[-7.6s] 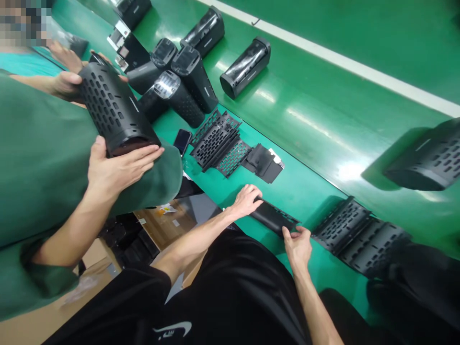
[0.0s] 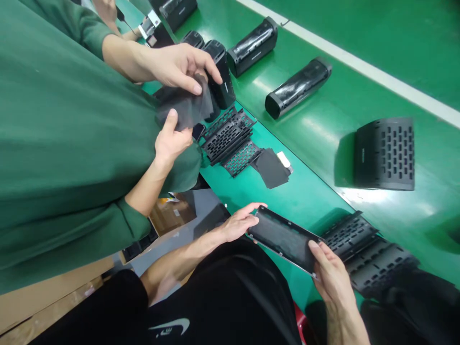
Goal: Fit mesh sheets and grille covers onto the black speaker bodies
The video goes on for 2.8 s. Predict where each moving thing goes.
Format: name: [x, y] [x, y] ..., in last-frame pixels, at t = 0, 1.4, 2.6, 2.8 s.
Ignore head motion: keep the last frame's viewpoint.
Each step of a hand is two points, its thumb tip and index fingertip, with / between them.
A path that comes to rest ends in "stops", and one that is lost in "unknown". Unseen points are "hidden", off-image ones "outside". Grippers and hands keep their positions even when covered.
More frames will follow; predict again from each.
black mesh sheet: [284, 238] [287, 239] [287, 219] [285, 214]
black perforated grille cover: [284, 239] [287, 240] [287, 219] [285, 214]
left hand: [254, 218]/[265, 207] [258, 229]/[269, 206] [258, 222]/[264, 201] [262, 223]/[264, 201]
right hand: [307, 242]/[310, 243] [310, 247]/[323, 251] [321, 242]/[308, 233] [291, 230]/[285, 229]

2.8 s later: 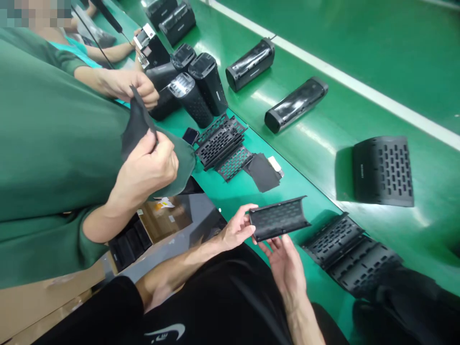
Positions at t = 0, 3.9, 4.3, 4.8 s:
black mesh sheet: [278, 219] [266, 223] [278, 226] hidden
black perforated grille cover: [278, 219] [266, 223] [278, 226] [268, 248]
black speaker body: [296, 104] hidden hidden [250, 228]
left hand: [256, 229]/[258, 207] [254, 197]/[291, 228] [262, 203]/[294, 226] [268, 206]/[295, 206]

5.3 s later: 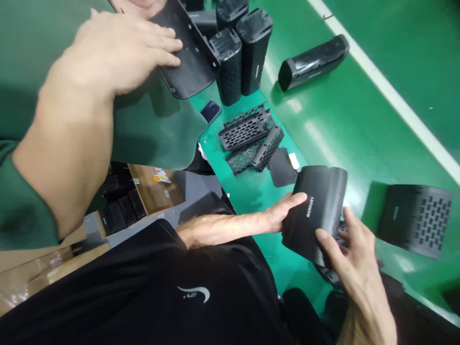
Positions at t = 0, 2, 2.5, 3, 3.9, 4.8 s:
black perforated grille cover: hidden [298, 269] [284, 268] [279, 269] [281, 254] [312, 247]
black speaker body: [316, 213] [320, 266] [298, 261] [290, 260] [285, 254] [316, 248]
left hand: [307, 197]/[316, 207] [257, 177]/[281, 189] [268, 233]/[275, 209] [260, 230]/[268, 210] [269, 223]/[268, 207] [300, 223]/[307, 194]
right hand: [314, 237]/[350, 218] [322, 270]/[328, 254] [303, 286]/[316, 269] unknown

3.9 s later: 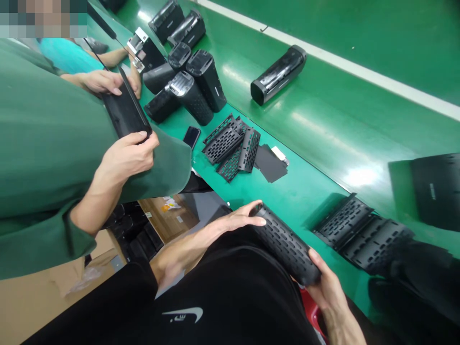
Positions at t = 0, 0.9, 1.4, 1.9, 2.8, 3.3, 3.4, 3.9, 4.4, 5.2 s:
black perforated grille cover: [285, 244] [316, 224] [442, 89] [419, 129] stops
black speaker body: [286, 243] [315, 224] [427, 96] [409, 132] stops
black perforated grille cover: [343, 219] [343, 219] [343, 219] [343, 213] [279, 212] [279, 212] [279, 212] [279, 212] [279, 212] [280, 226]
black mesh sheet: [271, 164] [271, 164] [271, 164] [271, 164] [269, 161] [305, 172] [310, 181] [289, 200] [282, 205] [280, 222]
left hand: [267, 218]/[265, 203] [288, 210]/[291, 181] [319, 209]/[363, 201] unknown
right hand: [308, 249]/[305, 248] [323, 254]/[318, 241] [402, 132]/[379, 146] [343, 212]/[344, 215] [276, 169]/[275, 172] [311, 162]/[306, 167] [317, 175]/[312, 178] [304, 204]/[303, 203] [299, 228]/[295, 216] [292, 221]/[296, 216]

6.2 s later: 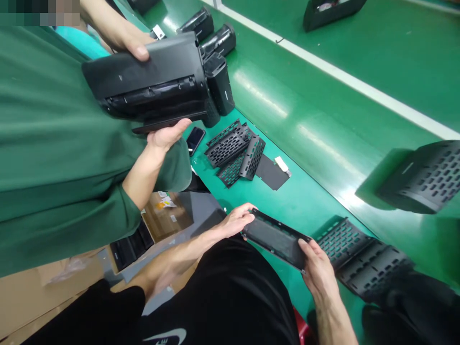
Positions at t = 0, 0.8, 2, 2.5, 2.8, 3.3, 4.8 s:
black perforated grille cover: [277, 240] [278, 240] [282, 234] [270, 220] [272, 223] [276, 229] [278, 228]
black mesh sheet: [277, 239] [278, 239] [279, 233] [268, 219] [270, 222] [275, 228] [278, 226]
left hand: [256, 217]/[258, 213] [255, 213]/[259, 213] [245, 213]/[262, 212] [245, 209]/[255, 197] [248, 210]/[256, 198] [252, 220]/[261, 201] [254, 225]/[261, 202]
right hand: [297, 238]/[298, 238] [300, 239]/[300, 239] [306, 232]/[309, 227] [297, 221]/[299, 222] [293, 230]/[293, 232] [299, 234]/[299, 237] [302, 234]/[302, 234]

